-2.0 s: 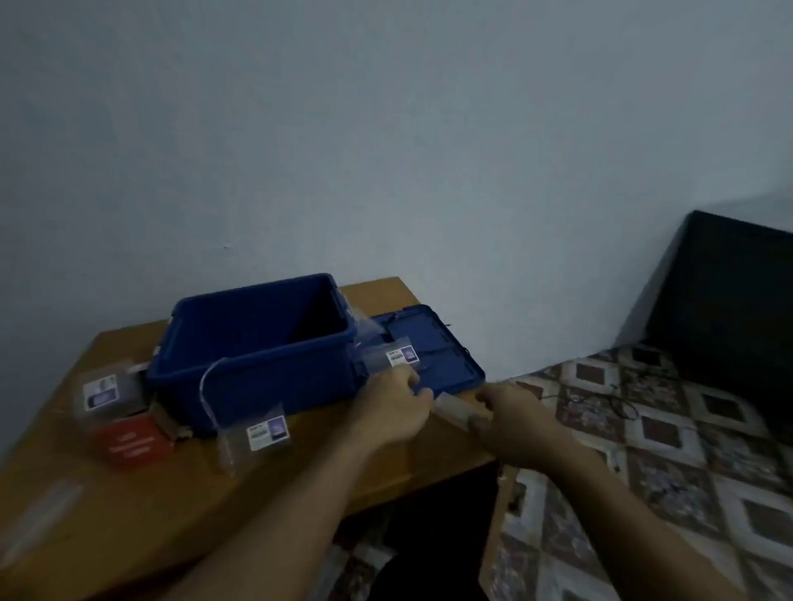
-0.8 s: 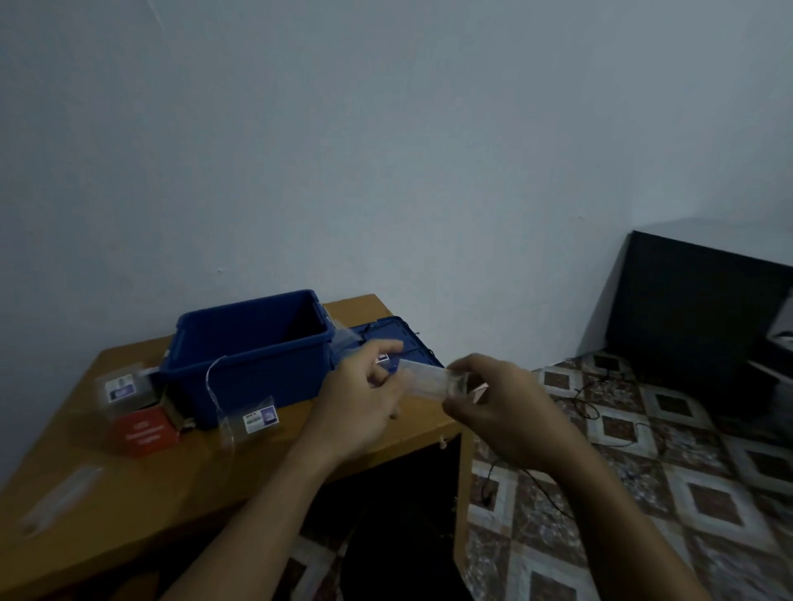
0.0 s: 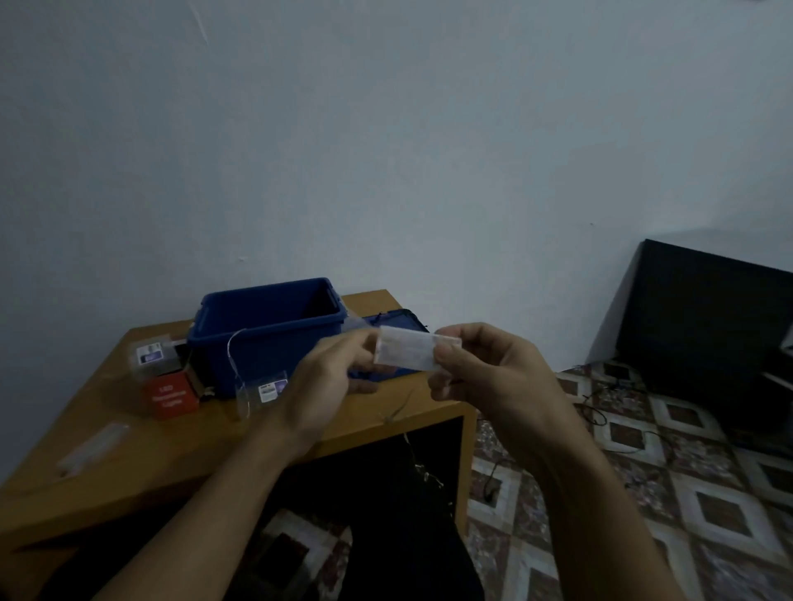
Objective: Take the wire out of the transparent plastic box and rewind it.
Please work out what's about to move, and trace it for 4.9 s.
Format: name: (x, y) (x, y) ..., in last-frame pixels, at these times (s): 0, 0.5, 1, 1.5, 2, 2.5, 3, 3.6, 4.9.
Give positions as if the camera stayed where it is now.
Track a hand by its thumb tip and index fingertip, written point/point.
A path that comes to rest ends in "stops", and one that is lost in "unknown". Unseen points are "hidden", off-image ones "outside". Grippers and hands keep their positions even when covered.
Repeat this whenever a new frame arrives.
clear battery box with string-light wire: (416, 349) (413, 370) (404, 379) (402, 361) (402, 356) (418, 343) (411, 424) (431, 356) (412, 343)
left hand: (366, 342)/(401, 333) (377, 350)/(379, 375) (398, 340)/(400, 362) (410, 386)/(420, 388) (404, 384)/(416, 385) (415, 404)/(429, 420) (429, 396)/(409, 413) (429, 374)/(435, 394) (404, 382)/(423, 368)
right hand: (439, 348)/(432, 345) (442, 377)/(429, 370) (423, 380)/(431, 371) (423, 367)/(427, 355) (429, 369)/(418, 364) (450, 350)/(430, 353) (445, 408)/(428, 413) (448, 362)/(443, 331) (438, 355)/(430, 345)

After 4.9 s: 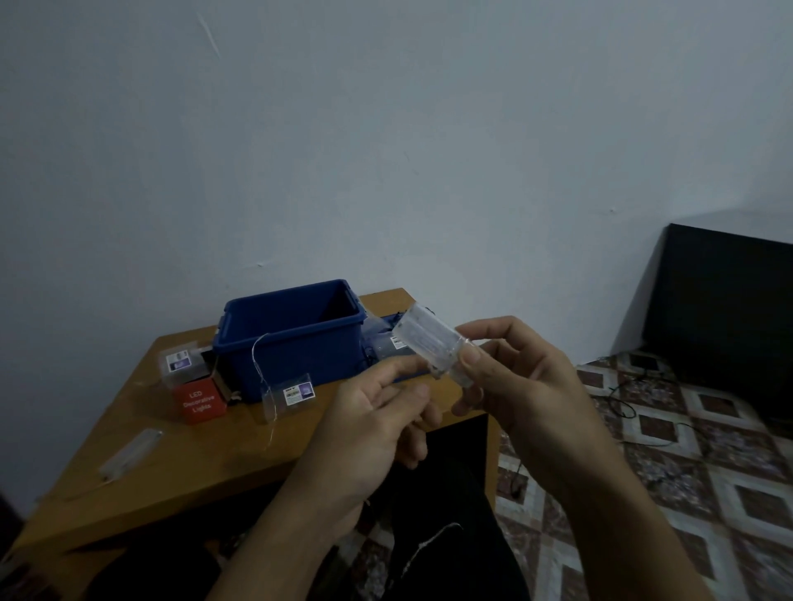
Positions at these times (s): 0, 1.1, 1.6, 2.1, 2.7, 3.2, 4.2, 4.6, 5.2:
clear battery box with string-light wire: (435, 343) (428, 412) (421, 350) (421, 347) (422, 349) (432, 341) (426, 351) (415, 350) (412, 356)
left hand: (429, 382)/(447, 367) (438, 357)/(433, 392) (416, 371)/(401, 314) (410, 370)/(434, 356) (413, 381)/(443, 369) (410, 379)/(407, 417) (415, 349)/(431, 362) (403, 362)/(403, 347) (399, 374)/(420, 378)
right hand: (462, 354)/(453, 344) (445, 402)/(443, 393) (447, 356)/(442, 345) (447, 357)/(431, 335) (447, 358)/(437, 345) (454, 360)/(446, 343) (439, 359)/(434, 348) (436, 360)/(425, 337) (437, 367)/(423, 349)

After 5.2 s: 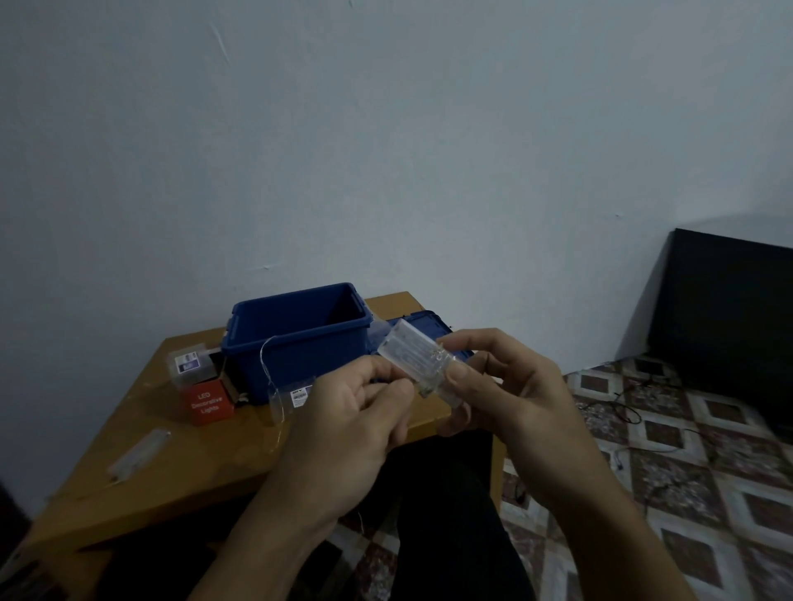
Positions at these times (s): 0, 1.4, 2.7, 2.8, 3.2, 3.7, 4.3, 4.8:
clear battery box with string-light wire: (423, 359) (425, 404) (424, 361) (424, 360) (427, 353) (405, 445) (399, 409) (401, 409)
left hand: (409, 377)/(431, 381) (416, 365)/(418, 399) (411, 376)/(429, 369) (410, 376)/(429, 362) (400, 373)/(415, 366) (414, 402)/(385, 417) (378, 368)/(398, 383) (382, 393)/(385, 374)
right hand: (447, 370)/(434, 352) (435, 398)/(422, 386) (451, 375)/(429, 349) (451, 375)/(430, 349) (455, 363)/(434, 346) (431, 428)/(409, 420) (419, 407)/(403, 393) (417, 409)/(388, 374)

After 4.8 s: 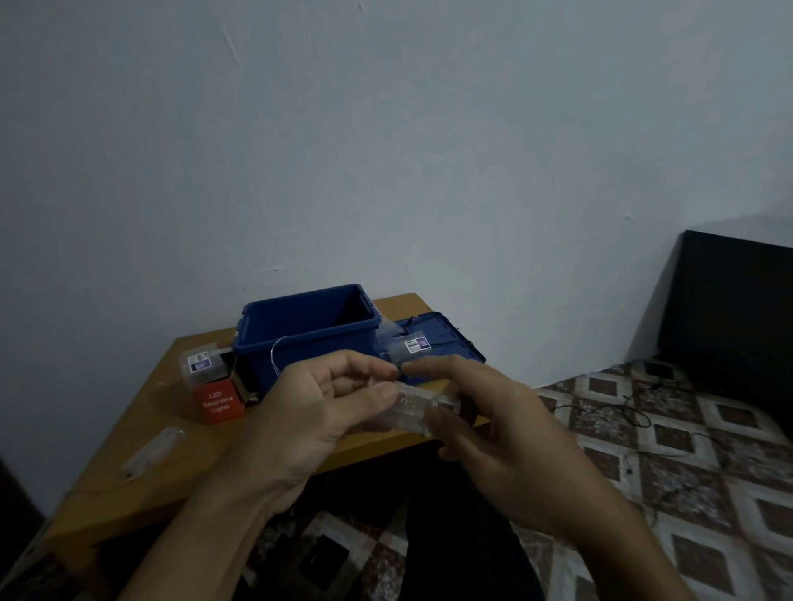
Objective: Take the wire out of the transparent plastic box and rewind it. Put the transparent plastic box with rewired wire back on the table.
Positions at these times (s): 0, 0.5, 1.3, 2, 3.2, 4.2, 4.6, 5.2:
clear battery box with string-light wire: (413, 409) (391, 438) (346, 396) (335, 385) (320, 372) (322, 394) (322, 405) (325, 404)
small clear plastic bag with label: (299, 396) (299, 396) (299, 396) (294, 382) (301, 383) (301, 380) (299, 379) (298, 372)
left hand: (394, 393)/(396, 374) (380, 409)/(379, 406) (305, 374)/(315, 385) (294, 398)/(278, 387) (311, 418)/(315, 385) (311, 421)/(308, 381) (315, 418)/(316, 388) (310, 408)/(317, 403)
right hand: (429, 409)/(400, 374) (402, 425)/(373, 408) (350, 397)/(344, 387) (340, 388)/(336, 373) (335, 375)/(323, 359) (335, 389)/(315, 378) (327, 401)/(322, 399) (340, 389)/(343, 385)

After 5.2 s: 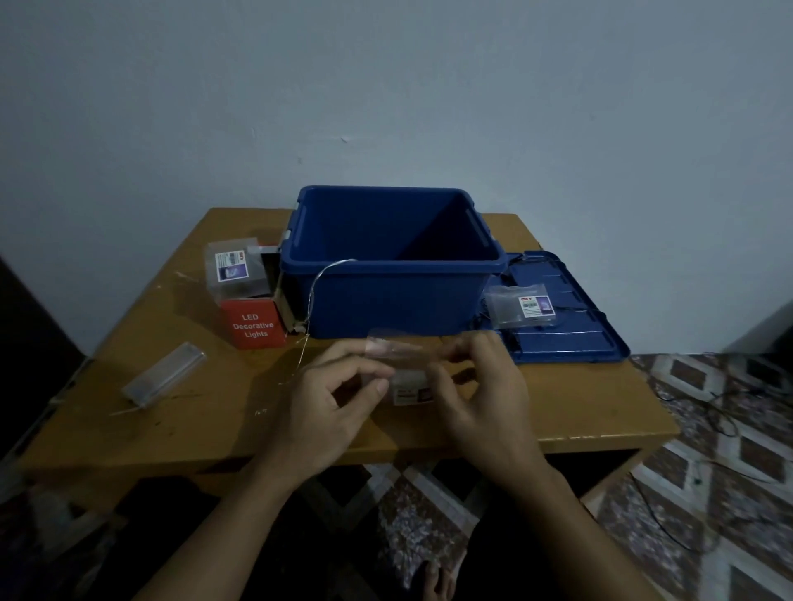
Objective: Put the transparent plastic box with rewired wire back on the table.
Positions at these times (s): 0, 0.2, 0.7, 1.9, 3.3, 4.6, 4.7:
clear battery box with string-light wire: (406, 379) (403, 381) (396, 378) (394, 376) (393, 377) (406, 335) (406, 335)
small clear plastic bag with label: (403, 369) (399, 370) (395, 369) (394, 375) (393, 377) (406, 333) (406, 333)
left hand: (383, 378)/(393, 372) (378, 375)/(388, 369) (382, 376)/(363, 338) (366, 353)/(370, 349) (360, 351)/(369, 350) (370, 357)/(364, 323) (374, 361)/(372, 328)
right hand: (432, 363)/(439, 358) (435, 357)/(432, 366) (426, 359)/(424, 365) (427, 359)/(420, 354) (424, 353)/(416, 363) (432, 363)/(444, 322) (431, 368)/(441, 333)

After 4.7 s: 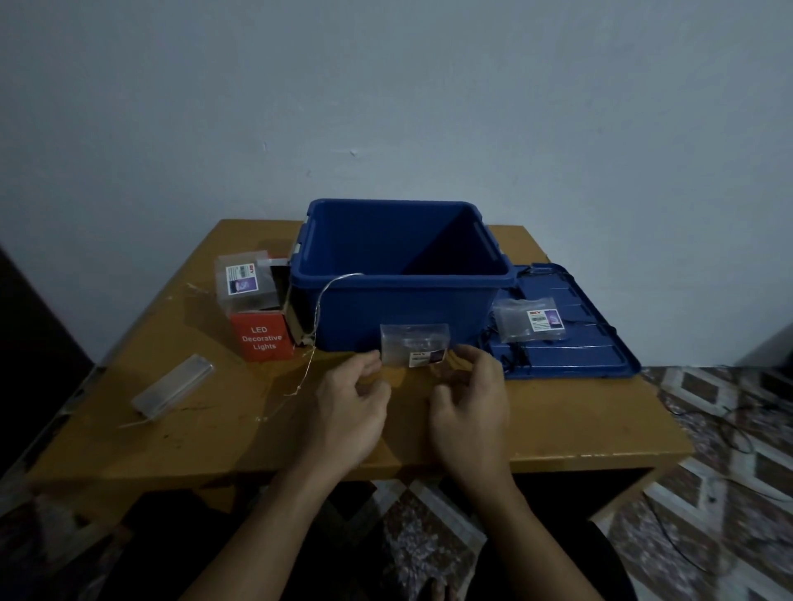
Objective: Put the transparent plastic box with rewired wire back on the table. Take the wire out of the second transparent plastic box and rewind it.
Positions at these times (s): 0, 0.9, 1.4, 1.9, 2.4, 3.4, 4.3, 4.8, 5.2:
clear battery box with string-light wire: (318, 299) (323, 296) (365, 263) (436, 264) (432, 378) outside (677, 483) (684, 483) (658, 502)
left hand: (383, 375)/(380, 341) (333, 326)/(329, 343) (319, 285)/(333, 302) (287, 290)/(310, 330) (379, 427)/(369, 421) (642, 573)/(593, 551) (738, 570)/outside outside outside
right hand: (439, 382)/(449, 347) (343, 282)/(351, 282) (379, 237)/(383, 247) (417, 193)/(427, 217) (468, 318)/(439, 264) outside (769, 559)/(730, 461) (719, 511)/(716, 434) (702, 523)/(729, 451)

